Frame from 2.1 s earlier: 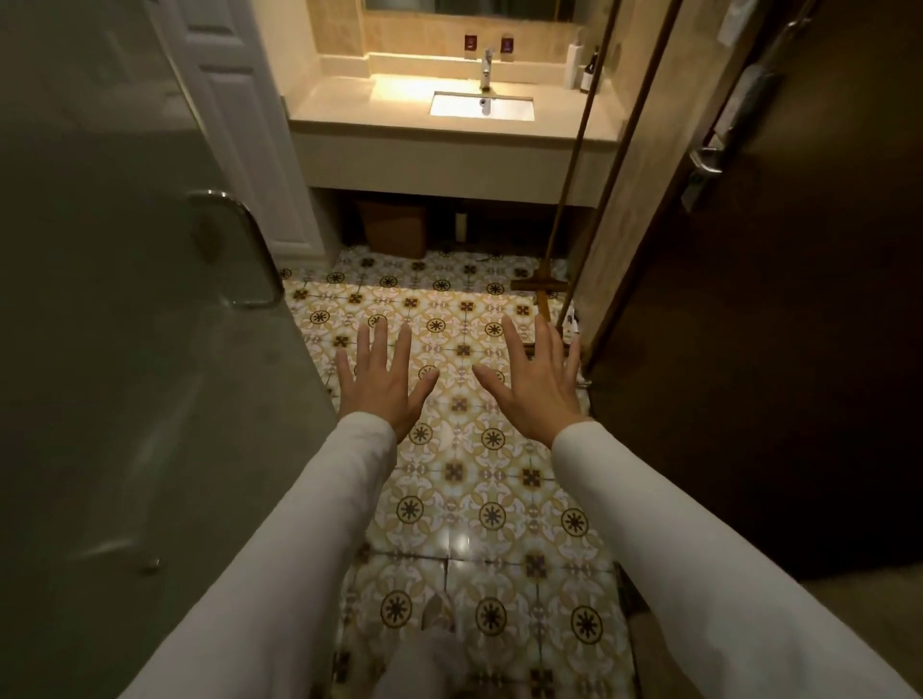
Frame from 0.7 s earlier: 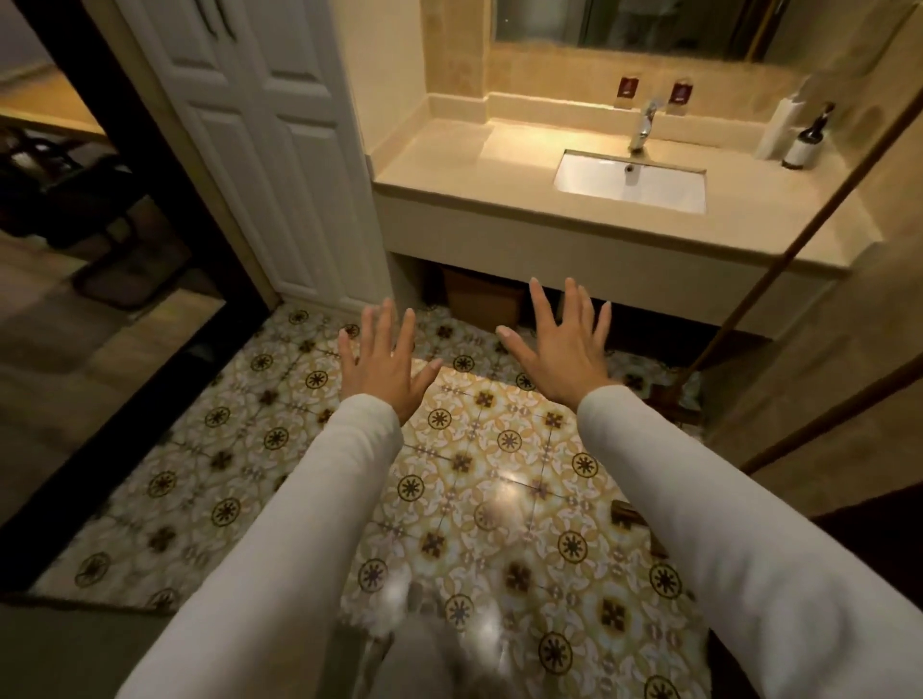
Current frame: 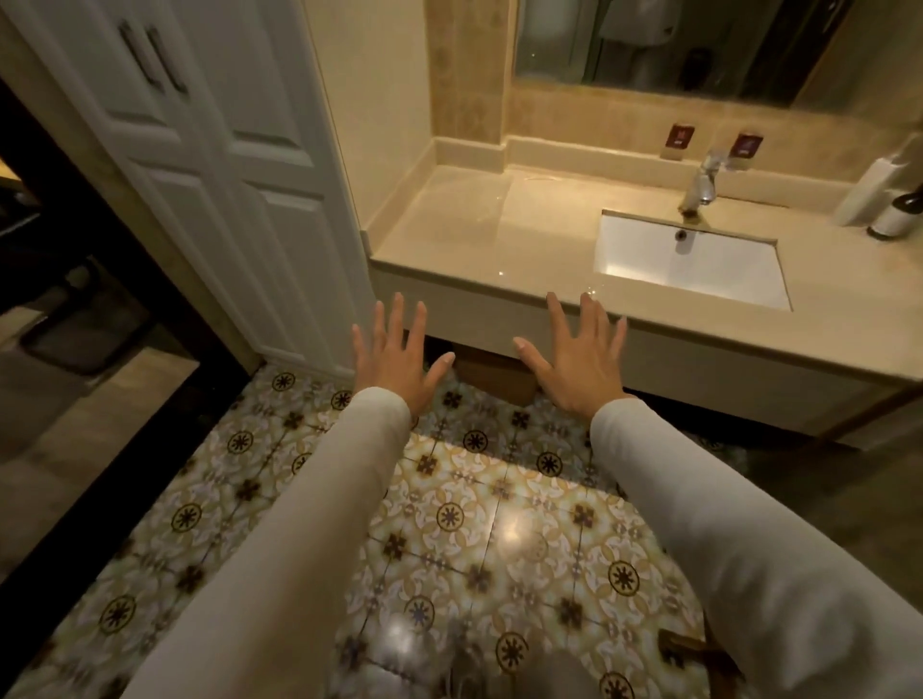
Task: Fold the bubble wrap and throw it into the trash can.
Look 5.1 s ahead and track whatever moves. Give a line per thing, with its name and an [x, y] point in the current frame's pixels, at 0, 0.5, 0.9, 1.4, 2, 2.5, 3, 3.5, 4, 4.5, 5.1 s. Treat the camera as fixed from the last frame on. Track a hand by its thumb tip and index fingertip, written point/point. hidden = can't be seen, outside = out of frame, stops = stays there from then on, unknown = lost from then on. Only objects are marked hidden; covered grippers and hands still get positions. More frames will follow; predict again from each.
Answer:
clear bubble wrap sheet: [454, 212] [454, 212] [454, 212] [454, 212] [454, 212] [454, 212] [463, 198] [491, 178] [513, 168] [572, 198] [677, 270]
left hand: [446, 350]/[415, 303] [478, 238]/[454, 206] [482, 182]/[460, 155] [453, 136]/[435, 116] [435, 128]/[424, 127] [430, 178]/[422, 180] [438, 178]/[422, 188] [467, 143]/[463, 148] [520, 117]/[522, 92] [618, 138]/[617, 142] [791, 209]/[800, 215]
right hand: [521, 336]/[553, 293] [538, 220]/[560, 196] [537, 165]/[555, 148] [509, 125]/[529, 112] [486, 133]/[509, 127] [490, 185]/[511, 192] [486, 160]/[483, 158] [532, 145]/[532, 148] [549, 149]/[545, 149] [616, 195]/[611, 201] [758, 242]/[757, 241]

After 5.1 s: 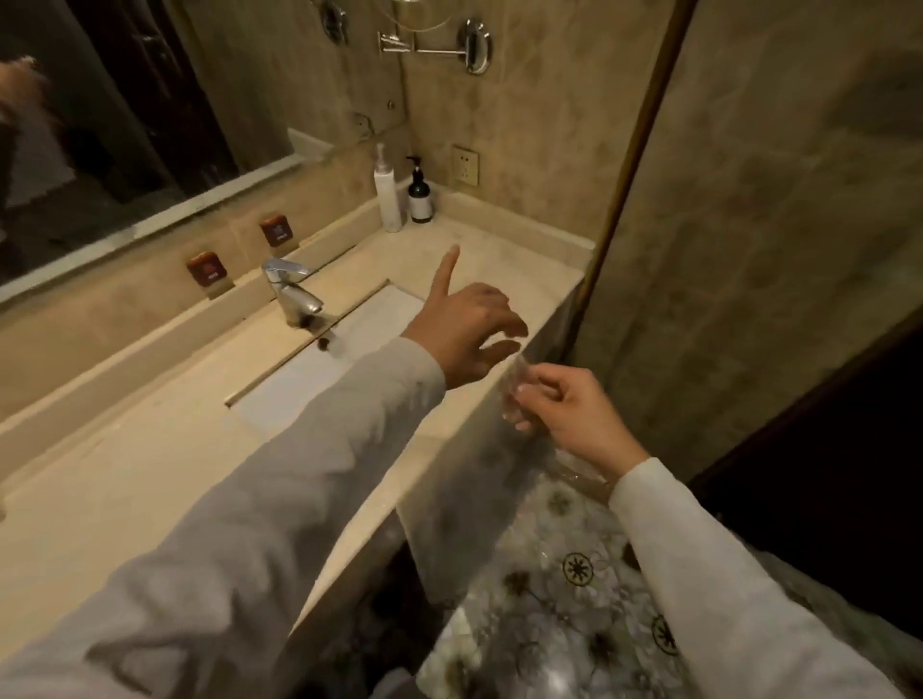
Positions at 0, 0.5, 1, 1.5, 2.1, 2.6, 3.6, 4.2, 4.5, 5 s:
clear bubble wrap sheet: [473, 468] [675, 401] [900, 420] outside outside outside hidden hidden hidden hidden
left hand: [514, 342]/[521, 337] [636, 319]/[637, 324] [872, 310]/[874, 315] outside outside outside unknown
right hand: [519, 389]/[506, 381] [805, 377]/[787, 382] outside outside unknown

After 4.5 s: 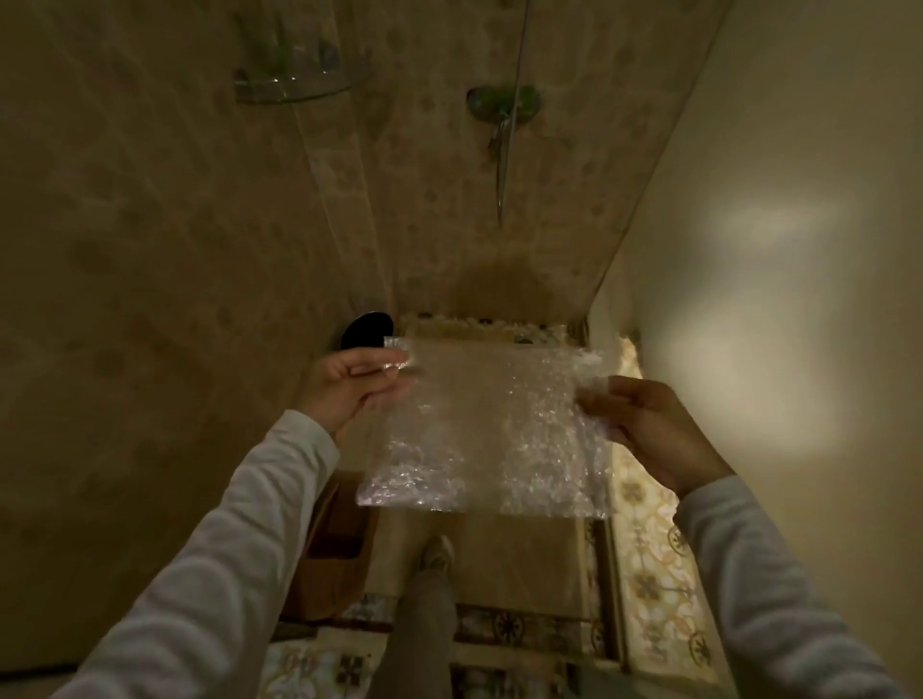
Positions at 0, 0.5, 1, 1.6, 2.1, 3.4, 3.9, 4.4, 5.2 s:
clear bubble wrap sheet: [490, 428] [461, 234] [512, 173] [578, 128] [540, 128] [372, 141] [383, 174] [343, 241] [369, 322]
left hand: [392, 378]/[405, 361] [392, 230]/[395, 217] [440, 171]/[442, 161] [524, 118]/[517, 115] [506, 110]/[507, 98] [367, 148]/[360, 143] [349, 170]/[347, 171] [340, 234]/[337, 251] [361, 337]/[368, 334]
right hand: [586, 387]/[573, 394] [531, 238]/[527, 236] [580, 169]/[573, 168] [640, 122]/[639, 108] [503, 117]/[507, 127] [375, 131]/[369, 136] [363, 177]/[366, 159] [348, 236]/[342, 237] [384, 317]/[377, 316]

